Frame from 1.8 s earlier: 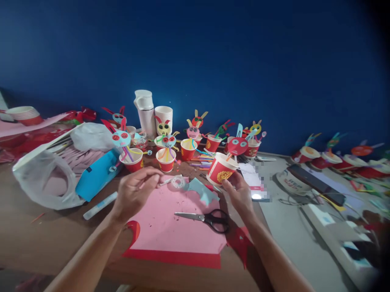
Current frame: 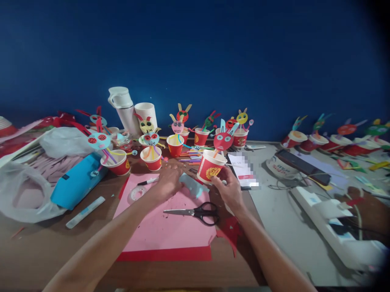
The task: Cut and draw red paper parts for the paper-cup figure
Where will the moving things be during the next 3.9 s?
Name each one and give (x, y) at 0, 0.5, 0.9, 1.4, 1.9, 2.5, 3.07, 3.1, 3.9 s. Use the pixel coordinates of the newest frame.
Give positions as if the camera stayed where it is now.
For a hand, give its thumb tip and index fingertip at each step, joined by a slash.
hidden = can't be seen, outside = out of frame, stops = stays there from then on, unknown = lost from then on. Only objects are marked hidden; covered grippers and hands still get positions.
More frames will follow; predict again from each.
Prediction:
red paper cup figure with red rabbit face and blue ears: (211, 166) (210, 167) (211, 167) (209, 167) (208, 168) (200, 158) (215, 163) (215, 163) (206, 161)
light blue paper scrap: (194, 186) (192, 185) (185, 174) (177, 219) (171, 216) stops
left hand: (184, 184)/(184, 181) (185, 183)/(187, 174) (186, 177)/(189, 173) (168, 212)/(176, 198) (166, 185)/(167, 179) (162, 182)/(165, 179) stops
right hand: (212, 175)/(216, 167) (212, 176)/(215, 166) (211, 176)/(215, 167) (210, 177)/(214, 167) (210, 178)/(216, 168) (202, 168)/(206, 160) (217, 172)/(221, 167) (216, 172)/(220, 168) (208, 170)/(211, 166)

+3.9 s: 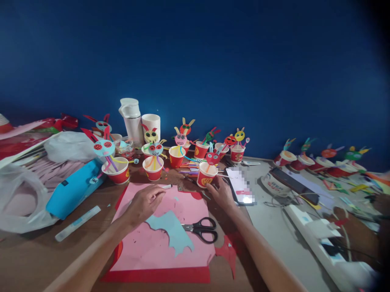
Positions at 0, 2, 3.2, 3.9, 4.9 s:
black-handled scissors: (196, 228) (188, 230) (231, 217) (241, 231) (241, 231)
white marker: (164, 187) (164, 187) (164, 187) (164, 187) (150, 203)
right hand: (208, 184)/(211, 179) (191, 235)/(190, 227) (232, 218)/(230, 215) (172, 200)/(170, 196) (169, 210)/(167, 210)

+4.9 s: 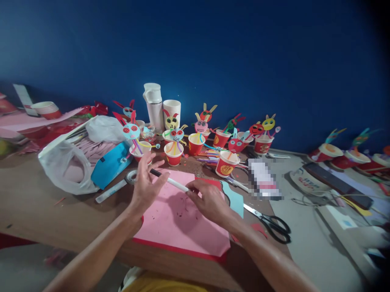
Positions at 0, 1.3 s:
white marker: (172, 182) (147, 184)
left hand: (169, 173)/(155, 152) (100, 164)/(104, 160)
right hand: (189, 191)/(187, 191) (154, 196)/(150, 198)

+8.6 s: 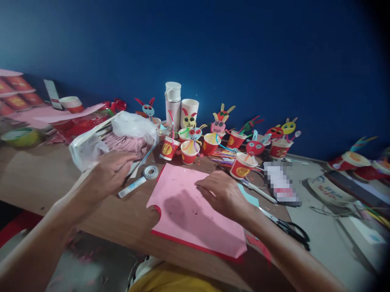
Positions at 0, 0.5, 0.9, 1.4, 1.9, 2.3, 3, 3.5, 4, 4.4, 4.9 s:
thin black pen: hidden hidden hidden hidden hidden hidden hidden (233, 187) (233, 189) (231, 187) (223, 192)
right hand: (200, 186)/(196, 189) (236, 191)/(231, 190) (223, 202)/(222, 201) (221, 203)/(218, 202) (230, 197)/(227, 199) (249, 184)/(246, 183) (247, 185)/(244, 185) (244, 191)/(242, 192) (245, 193)/(240, 192) (246, 193)/(241, 192) (235, 197)/(231, 197)

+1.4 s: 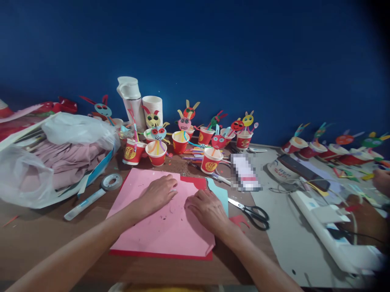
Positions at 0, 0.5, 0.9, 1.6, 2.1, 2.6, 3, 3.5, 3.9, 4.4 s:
thin black pen: hidden hidden hidden hidden (206, 185) (207, 187) (205, 186) (190, 196) (180, 199) (179, 196)
left hand: (175, 190)/(174, 191) (158, 179)/(162, 182) (196, 166)/(198, 163) (213, 163)/(209, 154) (207, 170)/(203, 158) (211, 173)/(205, 160) (187, 171)/(189, 164) (180, 192)/(181, 193) (170, 191)/(173, 192) (168, 187)/(172, 188)
right hand: (191, 204)/(188, 203) (199, 196)/(197, 197) (217, 178)/(215, 178) (216, 179)/(214, 180) (213, 186)/(211, 188) (214, 188)/(210, 188) (214, 189)/(210, 189) (203, 194)/(199, 195) (210, 181)/(212, 173) (204, 171)/(209, 166)

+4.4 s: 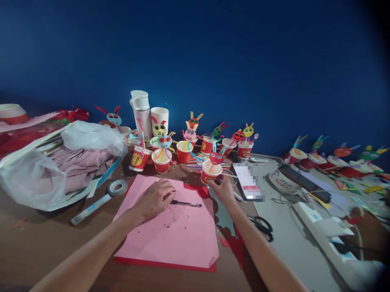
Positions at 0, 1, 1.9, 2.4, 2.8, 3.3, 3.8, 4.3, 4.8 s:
red paper cup figure with red rabbit face and blue ears: (210, 173) (189, 190) (189, 190) (197, 184) (203, 180) (197, 183) (194, 190) (190, 195) (189, 197)
left hand: (174, 193)/(177, 195) (176, 183)/(176, 185) (175, 180)/(174, 181) (175, 183)/(176, 182) (177, 185)/(176, 191) (180, 183)/(179, 182) (188, 187)/(187, 184) (183, 193)/(186, 189) (182, 194)/(181, 199)
right hand: (208, 179)/(213, 175) (188, 199)/(193, 192) (189, 198)/(192, 192) (197, 190)/(198, 183) (204, 185)/(204, 179) (199, 191)/(202, 187) (196, 201)/(201, 194) (192, 207)/(196, 196) (192, 209)/(195, 197)

